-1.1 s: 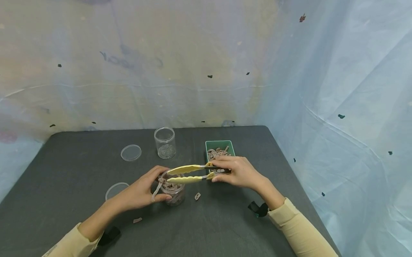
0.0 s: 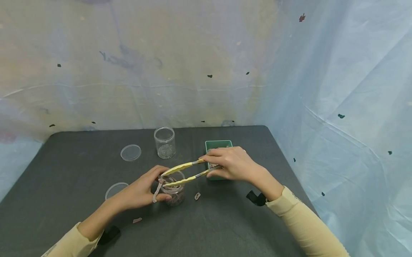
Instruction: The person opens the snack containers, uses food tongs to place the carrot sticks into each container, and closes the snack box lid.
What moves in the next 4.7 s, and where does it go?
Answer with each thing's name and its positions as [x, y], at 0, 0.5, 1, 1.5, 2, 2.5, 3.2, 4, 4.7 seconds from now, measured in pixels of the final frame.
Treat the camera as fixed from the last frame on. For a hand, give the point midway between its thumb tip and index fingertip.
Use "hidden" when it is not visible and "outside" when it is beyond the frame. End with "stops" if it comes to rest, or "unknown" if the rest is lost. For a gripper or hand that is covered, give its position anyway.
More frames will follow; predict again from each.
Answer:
yellow food tongs: [194, 170] [193, 169] [198, 166] [203, 165] [204, 164] [234, 149] [238, 153] [234, 155] [235, 155]
bunch of pinkish snack sticks: [160, 186] [158, 184] [162, 179] [167, 178] [171, 185] hidden hidden hidden hidden
right hand: [202, 170] [198, 170] [205, 168] [211, 164] [214, 163] [240, 153] [244, 153] [239, 154] [239, 156]

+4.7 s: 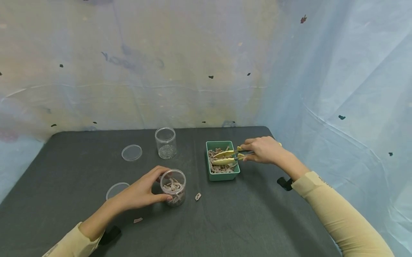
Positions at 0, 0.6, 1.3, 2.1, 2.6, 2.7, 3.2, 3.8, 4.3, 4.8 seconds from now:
yellow food tongs: [236, 156] [236, 156] [239, 154] [239, 152] [239, 150] [238, 149] [229, 150] [212, 159] [200, 170] [197, 174]
bunch of pinkish snack sticks: [218, 158] [218, 158] [218, 155] [217, 150] [215, 148] [214, 148] [202, 150] [182, 160] [171, 174] [171, 177]
right hand: [240, 156] [243, 158] [246, 157] [247, 155] [244, 153] [243, 153] [236, 154] [220, 162] [209, 173] [205, 176]

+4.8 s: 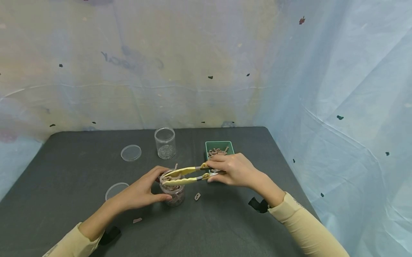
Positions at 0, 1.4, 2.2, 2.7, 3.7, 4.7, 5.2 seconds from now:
yellow food tongs: [196, 173] [201, 173] [213, 160] [233, 149] [237, 156] [233, 155] [233, 157]
right hand: [204, 176] [209, 175] [220, 163] [238, 154] [242, 155] [236, 153] [237, 156]

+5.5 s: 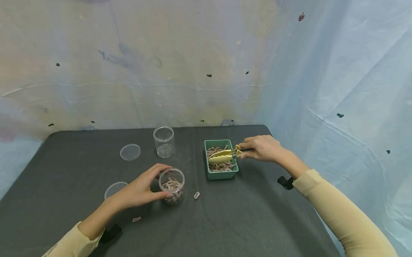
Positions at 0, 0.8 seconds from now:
bunch of pinkish snack sticks: [216, 157] [205, 149]

